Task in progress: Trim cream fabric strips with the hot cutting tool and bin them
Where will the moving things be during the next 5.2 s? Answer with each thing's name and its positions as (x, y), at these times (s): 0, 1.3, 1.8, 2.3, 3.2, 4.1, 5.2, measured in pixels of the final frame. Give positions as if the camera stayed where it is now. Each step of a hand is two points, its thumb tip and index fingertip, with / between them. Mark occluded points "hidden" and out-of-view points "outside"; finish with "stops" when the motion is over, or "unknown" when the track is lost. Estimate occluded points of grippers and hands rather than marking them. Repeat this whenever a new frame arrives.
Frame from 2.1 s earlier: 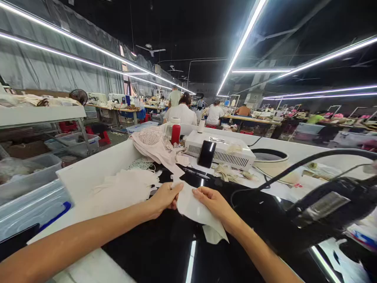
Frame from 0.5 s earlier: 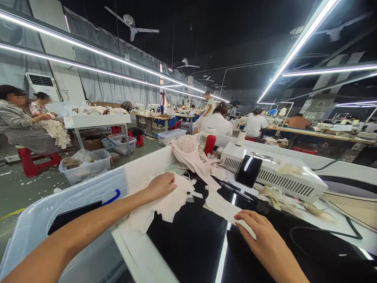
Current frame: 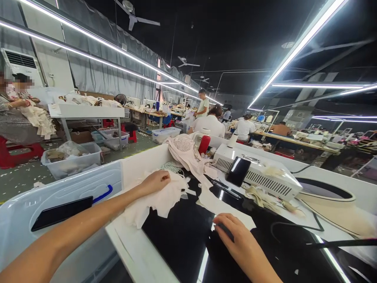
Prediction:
cream fabric piece: hidden (201, 261) outside (194, 270) hidden (192, 278) (191, 276)
black hot cutting tool: outside outside outside outside (324, 239) (326, 237) (329, 239)
left hand: (175, 179)/(170, 180) (221, 235)/(208, 241) (229, 267)/(229, 272) outside unknown
right hand: (215, 226)/(212, 226) (198, 274)/outside outside outside (308, 242)/(311, 228) (307, 244)/(308, 234) (302, 241)/(308, 237)

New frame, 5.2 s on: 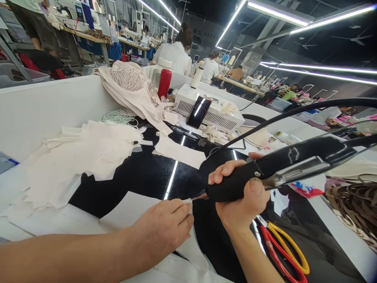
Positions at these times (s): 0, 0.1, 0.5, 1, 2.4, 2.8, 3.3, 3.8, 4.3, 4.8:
cream fabric piece: (147, 216) (147, 216) (147, 217) (148, 212) (140, 200) (140, 198) (140, 201) stops
black hot cutting tool: (280, 167) (280, 168) (278, 168) (301, 168) (355, 243) (355, 238) (357, 236) (357, 232) (350, 230) (356, 244)
left hand: (191, 221)/(188, 219) (190, 220)/(188, 220) (188, 221)/(187, 218) (183, 213)/(184, 210) (193, 215)/(181, 221) (184, 213)/(188, 220) (189, 220)/(187, 226) (188, 221)/(186, 229) (190, 222)/(186, 229) (189, 223)/(189, 225)
right hand: (247, 172)/(248, 164) (247, 173)/(247, 164) (246, 174)/(246, 160) (246, 181)/(254, 160) (290, 230)/(292, 202) (286, 225)/(291, 199) (282, 219)/(288, 198) (279, 218)/(286, 197) (271, 213)/(281, 196) (274, 228)/(285, 205)

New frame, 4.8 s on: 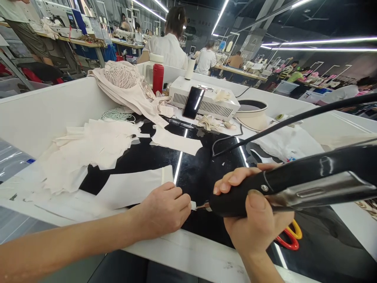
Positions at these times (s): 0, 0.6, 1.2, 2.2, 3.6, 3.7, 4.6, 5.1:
cream fabric piece: (141, 188) (142, 185) (143, 186) (143, 189) (147, 185) (157, 185) (157, 207) (155, 206)
black hot cutting tool: (300, 183) (294, 186) (286, 182) (286, 175) (287, 174) (284, 165) (250, 155) (245, 154)
left hand: (187, 202)/(187, 205) (177, 198)/(180, 203) (177, 197)/(178, 203) (178, 201)/(180, 206) (175, 196)/(177, 197) (168, 189)/(172, 188) (178, 194)/(186, 183) (178, 200)/(186, 185)
right hand: (246, 186)/(259, 169) (246, 188)/(261, 169) (249, 180)/(264, 164) (238, 175)/(256, 161) (238, 176)/(253, 162) (240, 168)/(256, 158) (223, 155)/(236, 150) (218, 155)/(230, 147)

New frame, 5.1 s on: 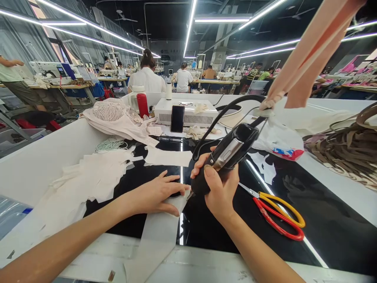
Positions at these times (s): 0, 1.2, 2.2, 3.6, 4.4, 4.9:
cream fabric piece: (160, 230) (159, 232) (159, 235) (158, 240) (168, 217) (168, 221)
black hot cutting tool: (224, 159) (222, 161) (221, 166) (219, 166) (228, 156) (249, 172)
left hand: (182, 217)/(187, 200) (178, 214)/(185, 201) (177, 217)/(186, 201) (176, 215)/(179, 212) (165, 218)/(177, 224) (174, 197)/(183, 200)
right hand: (202, 165)/(212, 155) (198, 166)/(209, 157) (196, 173)/(206, 160) (192, 175)/(202, 165) (191, 169)/(208, 158) (214, 184)/(223, 167)

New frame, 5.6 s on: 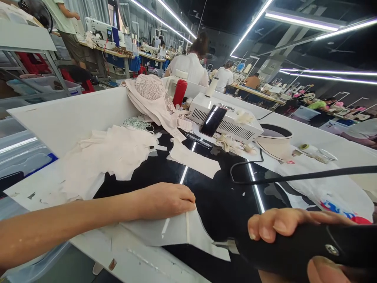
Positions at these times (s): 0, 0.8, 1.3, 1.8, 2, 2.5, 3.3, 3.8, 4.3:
cream fabric piece: (173, 229) (174, 232) (173, 232) (173, 231) (172, 232) (171, 230) (170, 226) (159, 212) (157, 208)
black hot cutting tool: (324, 252) (291, 179) (297, 191) (316, 199) (321, 203) (307, 199) (336, 213) (376, 258) (353, 241)
left hand: (185, 204)/(191, 211) (187, 206)/(192, 212) (184, 206)/(191, 213) (189, 209)/(193, 216) (190, 216)/(190, 223) (184, 219)/(193, 225) (182, 215)/(191, 222) (192, 232)/(200, 236) (184, 231)/(198, 237)
right hand: (326, 262)/(312, 218) (244, 172)/(261, 164) (253, 182)/(269, 173) (269, 189)/(284, 179) (268, 191)/(282, 182) (257, 194)/(270, 182) (277, 205)/(293, 194) (297, 236)/(317, 225) (294, 230)/(307, 215)

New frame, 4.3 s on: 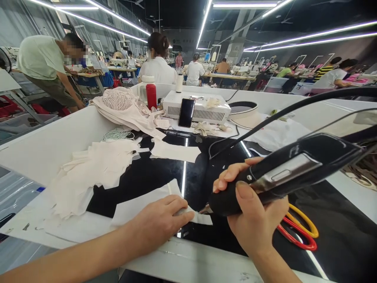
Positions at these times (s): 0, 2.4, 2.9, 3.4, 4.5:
cream fabric piece: (152, 204) (189, 195) (185, 193) (175, 195) (178, 156)
black hot cutting tool: (282, 173) hidden hidden (258, 146) hidden
left hand: (180, 217)/(193, 217) (204, 195)/(197, 184) (202, 210)/(175, 200) (182, 173)/(166, 185) (165, 143)/(162, 142)

